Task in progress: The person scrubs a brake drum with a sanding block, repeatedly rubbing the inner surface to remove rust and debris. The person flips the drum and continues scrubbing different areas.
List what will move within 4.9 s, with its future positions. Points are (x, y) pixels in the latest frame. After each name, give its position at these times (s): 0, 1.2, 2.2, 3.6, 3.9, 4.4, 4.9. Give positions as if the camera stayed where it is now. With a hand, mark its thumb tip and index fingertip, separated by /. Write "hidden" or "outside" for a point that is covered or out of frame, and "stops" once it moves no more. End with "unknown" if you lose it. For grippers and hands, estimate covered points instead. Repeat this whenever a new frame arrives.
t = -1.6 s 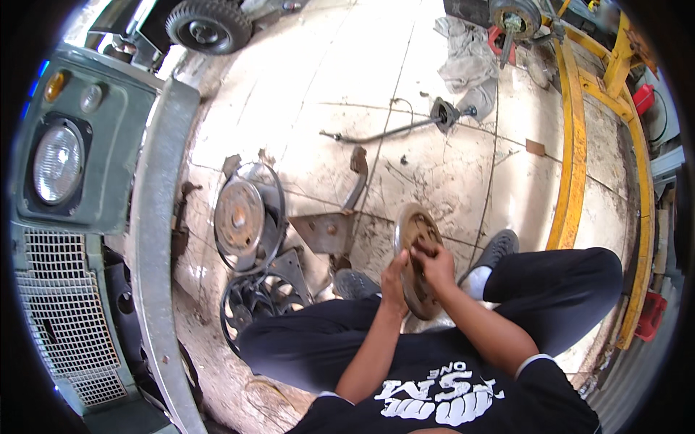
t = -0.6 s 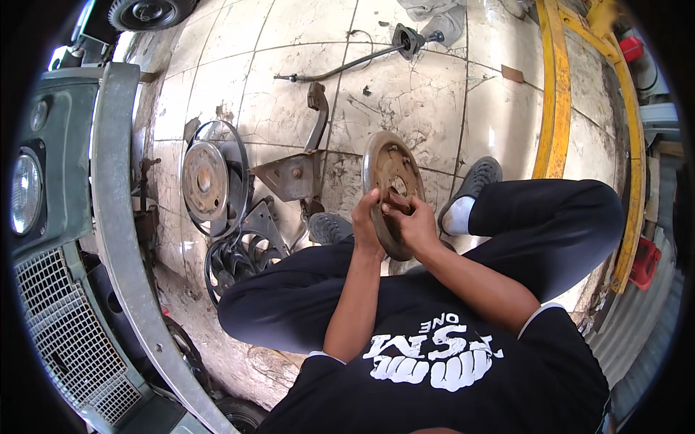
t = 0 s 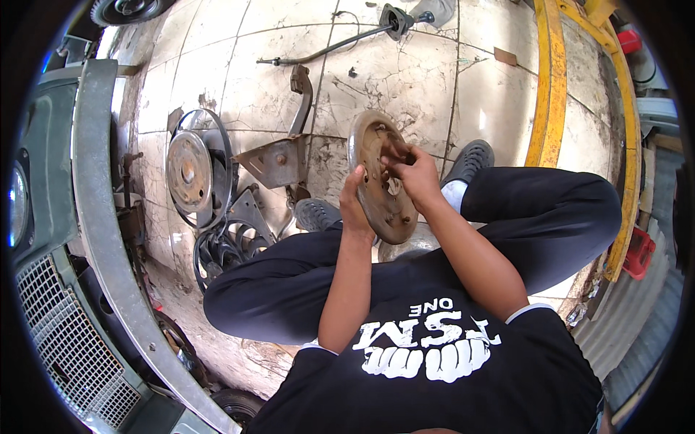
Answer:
rusty round metal brake drum plate: (383, 177) (372, 181) (379, 182) (363, 192) (360, 193) (354, 191) (361, 185)
folded brown sandpaper: (396, 155) (381, 165) (379, 161) (396, 187) (392, 203) (382, 194) (385, 191)
left hand: (358, 169)/(376, 157) (342, 165)/(362, 158) (339, 171)/(361, 162) (335, 174)/(357, 168) (330, 181)/(350, 171) (327, 175)/(351, 170) (328, 178)/(354, 165)
right hand: (385, 159)/(388, 148) (367, 164)/(371, 161) (365, 173)/(371, 168) (383, 198)/(389, 188) (380, 213)/(389, 198) (372, 210)/(374, 196) (373, 203)/(378, 190)

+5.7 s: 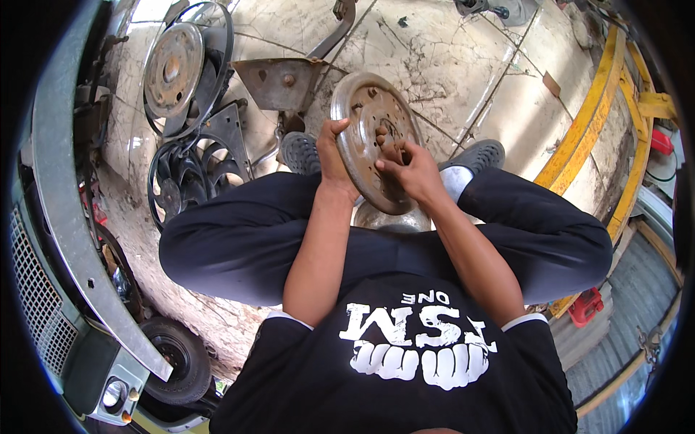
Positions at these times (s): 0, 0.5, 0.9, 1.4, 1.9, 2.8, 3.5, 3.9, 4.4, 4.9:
folded brown sandpaper: (394, 154) (395, 154) (399, 153) (395, 159) (397, 157) (379, 136) (369, 144) (371, 145) (372, 136) (371, 142)
right hand: (378, 164)/(385, 153) (383, 164)/(391, 151) (384, 163)/(391, 151) (379, 170)/(394, 153) (382, 164)/(398, 146) (364, 145)/(376, 127) (359, 150)/(366, 129) (359, 153)/(369, 133) (356, 152)/(369, 134) (359, 152)/(373, 137)

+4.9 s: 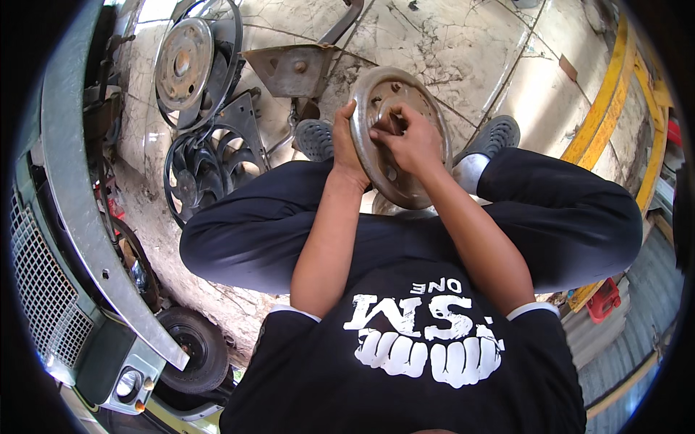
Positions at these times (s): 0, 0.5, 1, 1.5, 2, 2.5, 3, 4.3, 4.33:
folded brown sandpaper: (387, 126) (385, 116) (390, 127) (396, 139) (382, 125) (386, 137) (386, 128) (381, 125) (380, 120)

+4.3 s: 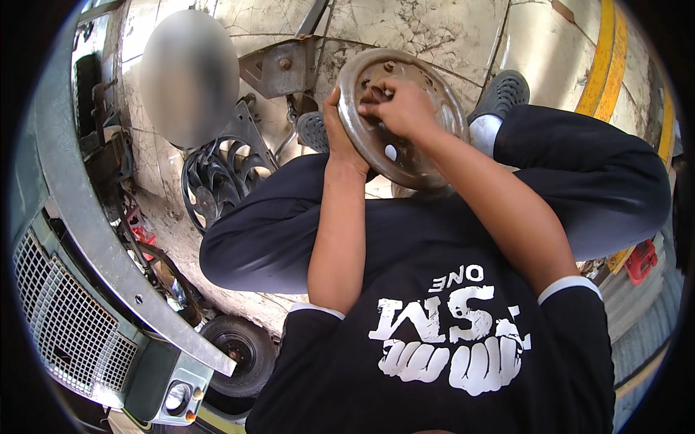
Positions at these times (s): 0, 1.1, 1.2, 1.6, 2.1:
folded brown sandpaper: (376, 99) (394, 83) (394, 85) (385, 89) (380, 95)
right hand: (363, 116)/(374, 99) (377, 92)/(390, 75) (375, 91)/(384, 81) (382, 98)/(379, 82) (371, 98)/(373, 81)

